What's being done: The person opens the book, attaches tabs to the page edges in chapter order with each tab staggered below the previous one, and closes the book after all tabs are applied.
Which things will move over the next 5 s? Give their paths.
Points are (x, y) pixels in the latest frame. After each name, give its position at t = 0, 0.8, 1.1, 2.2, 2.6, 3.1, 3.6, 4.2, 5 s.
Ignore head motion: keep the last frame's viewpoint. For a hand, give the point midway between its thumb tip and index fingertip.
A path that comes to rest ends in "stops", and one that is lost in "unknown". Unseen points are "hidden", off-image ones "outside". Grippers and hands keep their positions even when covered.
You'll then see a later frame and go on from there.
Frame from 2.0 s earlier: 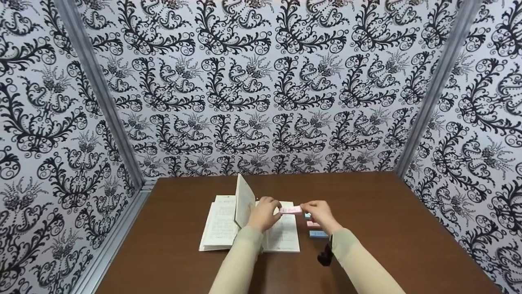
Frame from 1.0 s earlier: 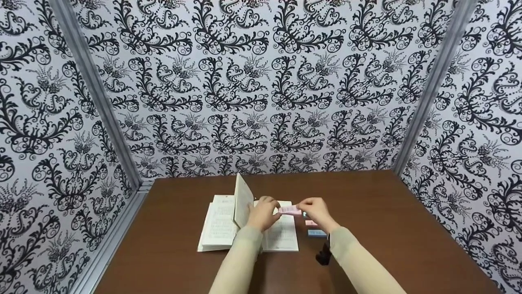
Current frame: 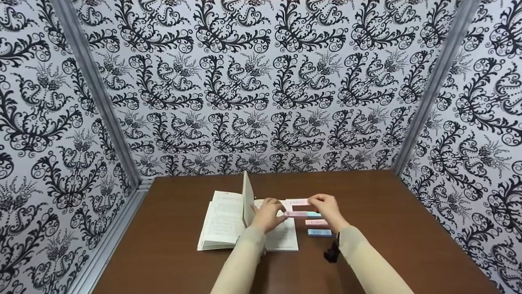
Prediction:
pink sticky tab pad: (297, 214) (309, 235) (310, 239) stops
single pink sticky tab: (299, 202) (309, 206) (309, 206) (303, 205) (301, 206) stops
left hand: (287, 217) (300, 235) (303, 241) (279, 219) (264, 216) (269, 214) (272, 216) (291, 216) (294, 216)
right hand: (310, 203) (322, 209) (321, 209) (316, 206) (314, 207) (311, 207) stops

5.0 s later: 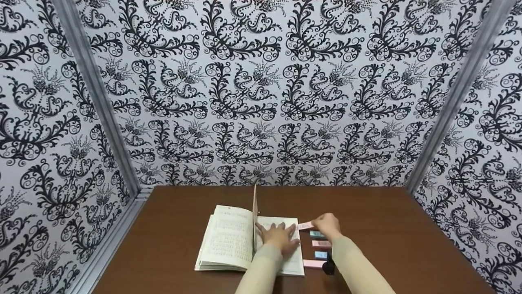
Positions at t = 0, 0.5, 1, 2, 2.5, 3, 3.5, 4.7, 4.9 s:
left hand: (299, 235) (299, 237) (299, 237) (284, 253) (280, 268) (280, 268) (279, 267) stops
right hand: (316, 227) (314, 223) (302, 238) (301, 266) (303, 265) (301, 266) (303, 263) (308, 278) (308, 278)

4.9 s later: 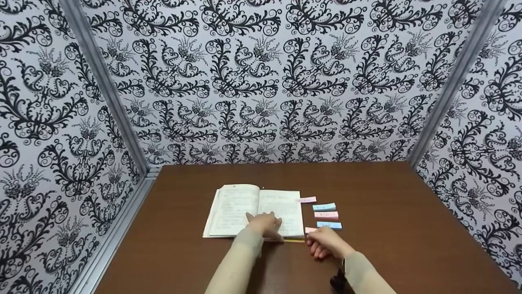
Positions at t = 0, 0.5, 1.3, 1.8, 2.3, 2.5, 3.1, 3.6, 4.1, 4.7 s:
right hand: (310, 245) (308, 245) (308, 246) (309, 246) (308, 246) (309, 246) (308, 246) (302, 237) (292, 239) (292, 237)

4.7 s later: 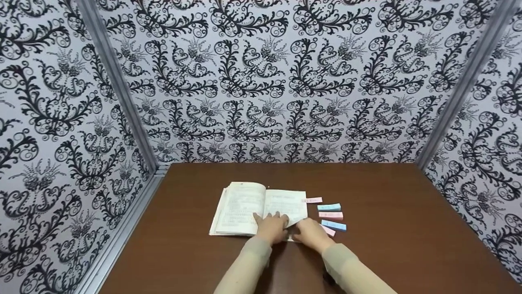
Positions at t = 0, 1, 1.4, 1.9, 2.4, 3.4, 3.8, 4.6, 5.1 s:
pink sticky tab pad: (327, 230) (327, 230) (327, 230) (327, 230) (327, 230) (314, 225) (316, 227) (326, 229) (326, 229)
single pink sticky tab: (312, 200) (237, 167) (226, 175) (221, 191) stops
left hand: (287, 228) (275, 208) (275, 219) (271, 216) (273, 217) (273, 217) (273, 217) (273, 218) (268, 222)
right hand: (296, 236) (299, 238) (299, 237) (299, 236) (300, 233) (319, 229) (321, 230) (282, 227) (277, 233)

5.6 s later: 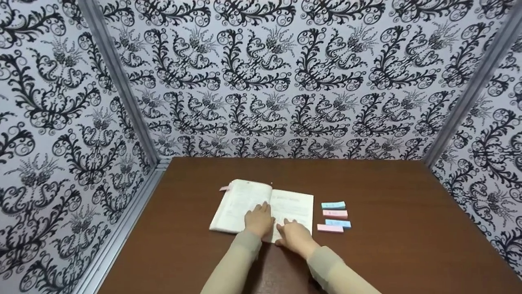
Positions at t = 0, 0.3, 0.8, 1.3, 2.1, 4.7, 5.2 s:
open book: (264, 211) (264, 208) (263, 211) (265, 211) (265, 211) (190, 206) (190, 206)
blue sticky tab pad: (333, 205) (333, 205) (333, 205) (333, 205) (333, 205) (333, 205) (261, 202)
left hand: (274, 215) (274, 209) (276, 200) (274, 214) (271, 236) (249, 205) (246, 205)

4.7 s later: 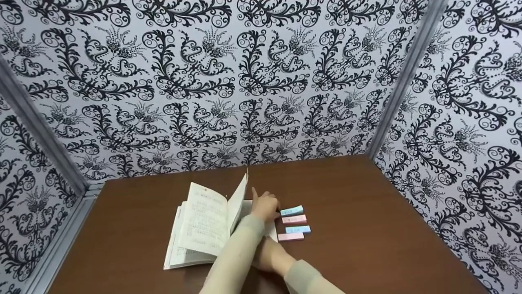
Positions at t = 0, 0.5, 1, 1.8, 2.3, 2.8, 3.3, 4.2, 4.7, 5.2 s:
blue sticky tab pad: (291, 211) (289, 211) (287, 204) (271, 204) (274, 211) (271, 213) (272, 213) (275, 216) (288, 231) (294, 247)
single blue sticky tab: hidden hidden hidden hidden hidden hidden (272, 210) (275, 211) (282, 207) (287, 209)
left hand: (281, 216) (278, 217) (276, 210) (261, 211) (263, 219) (262, 221) (262, 221) (264, 224) (275, 236) (282, 248)

